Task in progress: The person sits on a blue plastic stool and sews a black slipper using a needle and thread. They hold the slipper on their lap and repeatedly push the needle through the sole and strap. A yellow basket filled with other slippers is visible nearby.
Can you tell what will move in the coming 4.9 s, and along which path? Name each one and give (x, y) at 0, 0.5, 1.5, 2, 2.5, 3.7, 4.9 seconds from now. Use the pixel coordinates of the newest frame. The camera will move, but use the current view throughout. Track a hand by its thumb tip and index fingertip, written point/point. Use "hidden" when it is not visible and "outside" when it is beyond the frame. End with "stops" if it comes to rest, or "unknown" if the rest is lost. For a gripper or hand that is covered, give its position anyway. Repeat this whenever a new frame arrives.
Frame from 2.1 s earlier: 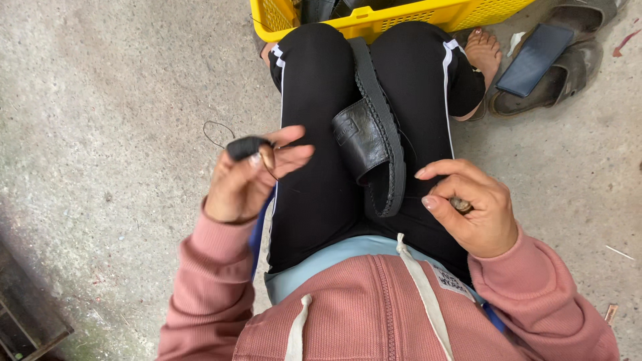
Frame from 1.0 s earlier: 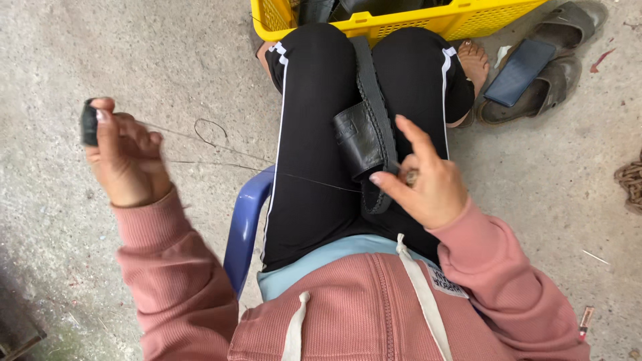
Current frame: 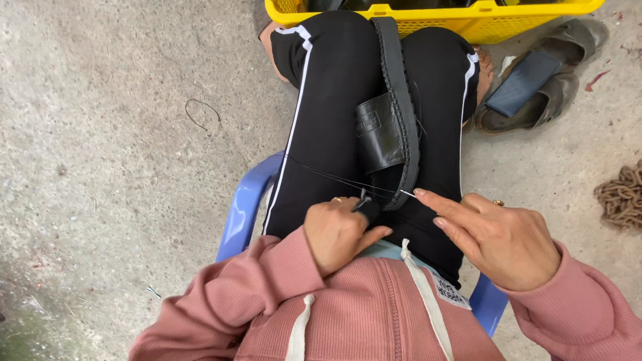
wooden-handled sewing awl: (433, 204) (434, 204) (428, 201) (427, 201) (429, 199) (427, 197) (454, 223)
black thread: (336, 178) (336, 178) (318, 171) (313, 170) (315, 172) (382, 191) (352, 157)
left hand: (390, 232)/(352, 236) (400, 213)/(370, 214) (395, 225)/(385, 220) (397, 219)/(373, 221) (382, 188)/(394, 161) (385, 205)/(387, 149) (407, 250)/(409, 237)
right hand: (441, 222)/(424, 193) (443, 222)/(423, 190) (422, 209)/(424, 184) (420, 206)/(413, 177) (420, 200)/(412, 167) (424, 204)/(413, 173) (427, 217)/(404, 197)

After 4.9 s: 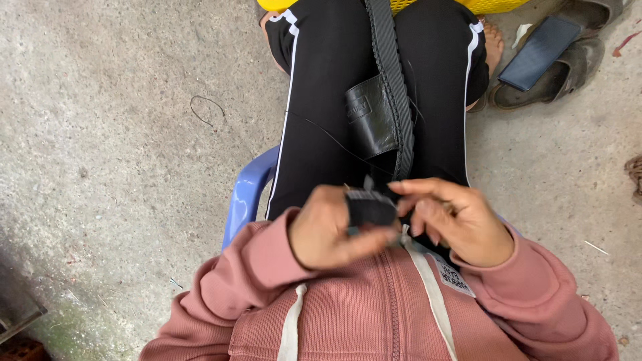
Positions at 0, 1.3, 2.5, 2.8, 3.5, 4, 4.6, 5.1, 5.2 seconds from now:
wooden-handled sewing awl: (447, 209) (517, 185) (427, 181) (427, 181) (450, 183) (472, 241) (441, 227) (503, 190) (454, 195)
black thread: (341, 145) (434, 170) (324, 157) (312, 152) (392, 175) (407, 177) (354, 159) (423, 166) (380, 167)
left hand: (395, 238)/(398, 225) (410, 198)/(366, 199) (394, 234)/(388, 184) (381, 211)/(369, 202) (386, 208)/(398, 141) (345, 159)/(355, 139) (405, 262)/(404, 251) (352, 188)/(324, 200) (332, 182)/(337, 193)
right hand: (418, 203)/(397, 184) (469, 170)/(461, 170) (423, 192)/(418, 175) (424, 191)/(427, 177) (458, 187)/(419, 152) (477, 249)/(459, 245) (428, 231)/(387, 203) (467, 178)/(468, 148) (427, 187)/(421, 174)

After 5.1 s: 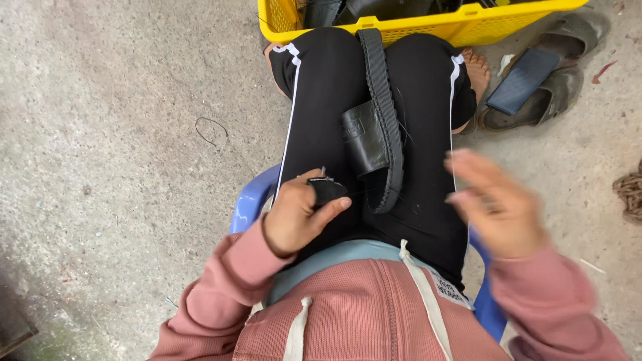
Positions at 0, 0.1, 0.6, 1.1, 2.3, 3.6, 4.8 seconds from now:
wooden-handled sewing awl: (488, 204) (443, 208) (491, 194) (435, 196) (400, 186) (413, 184) (519, 243)
black thread: (411, 180) (372, 181) (334, 169) (315, 170) (315, 170) (354, 177) (430, 200)
left hand: (348, 201)/(322, 213) (328, 194)/(333, 206) (280, 105)/(301, 126) (193, 131)/(169, 115) (386, 239)/(382, 195) (316, 186)/(326, 206) (379, 185)/(394, 165)
right hand: (455, 193)/(454, 165) (418, 201)/(412, 189) (467, 184)/(456, 203) (438, 209)/(417, 176) (405, 193)/(406, 190) (404, 186)/(399, 161) (535, 261)/(499, 218)

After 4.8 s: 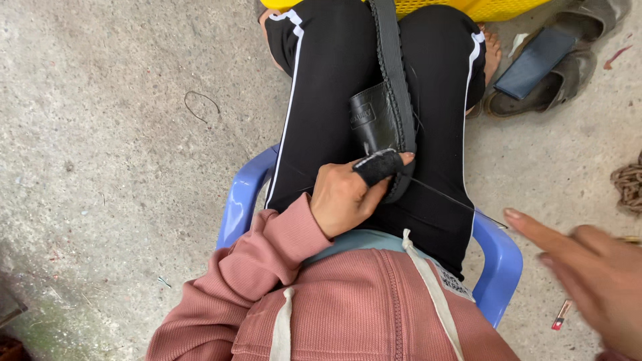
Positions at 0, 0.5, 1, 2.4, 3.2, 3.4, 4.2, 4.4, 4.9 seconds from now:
wooden-handled sewing awl: (532, 241) (458, 201) outside (440, 177) (427, 179) (426, 174) (440, 172) (429, 173) (498, 186)
black thread: (441, 194) (352, 159) (451, 160) (307, 168) (307, 168) (298, 157) (389, 171) (394, 167) (440, 169)
left hand: (387, 175)/(406, 155) (368, 195)/(348, 200) (339, 200)/(299, 207) (338, 206)/(344, 186) (390, 225)/(363, 227) (378, 195)/(355, 201) (377, 180)/(378, 131) (387, 176)/(388, 128) (385, 180)/(403, 152)
right hand: (546, 259)/(513, 214) (417, 199)/(424, 207) (615, 133)/(626, 109) (450, 197)/(426, 162) (420, 188)/(422, 173) (425, 184)/(427, 172) (442, 183)/(420, 147) (427, 176)/(409, 145) (514, 194)/(472, 158)

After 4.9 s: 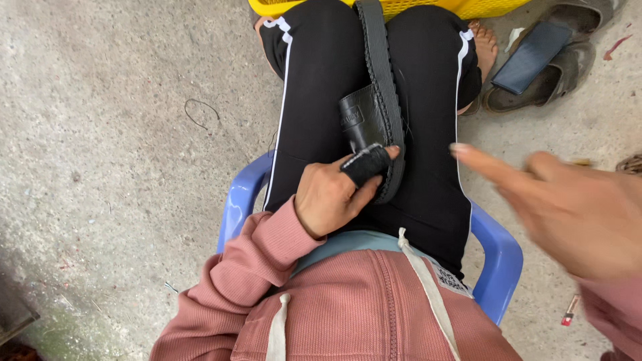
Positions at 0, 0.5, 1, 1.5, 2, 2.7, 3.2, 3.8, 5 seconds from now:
wooden-handled sewing awl: (492, 180) (426, 173) (428, 176) (426, 177) (419, 171) (470, 181) (497, 206) (474, 179) outside
black thread: (426, 165) (299, 161) (299, 161) (299, 161) (316, 169) (418, 166) (427, 178) (422, 179) (437, 155)
left hand: (377, 178)/(393, 150) (373, 190)/(369, 175) (382, 180)/(372, 176) (387, 178)/(365, 195) (381, 221)/(388, 213) (378, 178)/(381, 148) (302, 150)/(302, 132) (378, 172)/(355, 185) (348, 174)/(350, 149)
right hand: (508, 189)/(464, 153) (433, 186)/(411, 161) (441, 188)/(413, 164) (433, 185)/(407, 163) (419, 178)/(404, 147) (510, 203)/(440, 161) (504, 202)/(477, 212) (445, 174)/(443, 181) (607, 107)/(631, 87)

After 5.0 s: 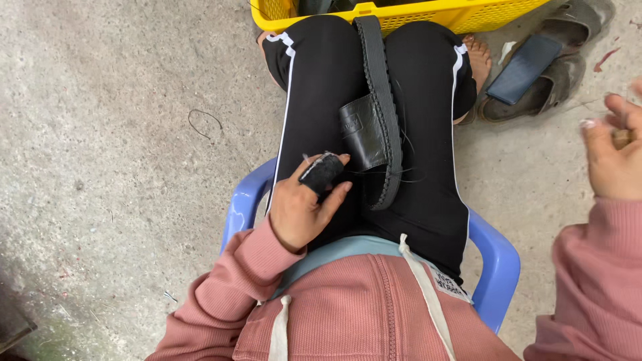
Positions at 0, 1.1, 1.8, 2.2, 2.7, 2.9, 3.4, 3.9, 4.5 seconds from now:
wooden-handled sewing awl: (622, 136) (403, 175) (424, 176) (421, 176) (413, 177) (409, 180) (411, 184) (409, 181) (449, 184)
black thread: (431, 165) (367, 132) (299, 157) (309, 174) (309, 174) (309, 174) (353, 196) (366, 189) (400, 179)
left hand: (346, 183)/(347, 159) (351, 39)/(345, 78) (231, 140)/(213, 143) (346, 192)/(357, 180) (359, 194)/(359, 209) (370, 198)/(365, 200) (339, 191)/(325, 171) (359, 201)/(365, 193) (373, 202)/(383, 164)
right hand: (587, 120)/(608, 101) (391, 164)/(403, 180) (435, 189)/(410, 166) (430, 192)/(406, 165) (417, 187)/(399, 170) (406, 190)/(401, 180) (408, 193)/(416, 191) (407, 182)/(392, 162) (473, 199)/(414, 166)

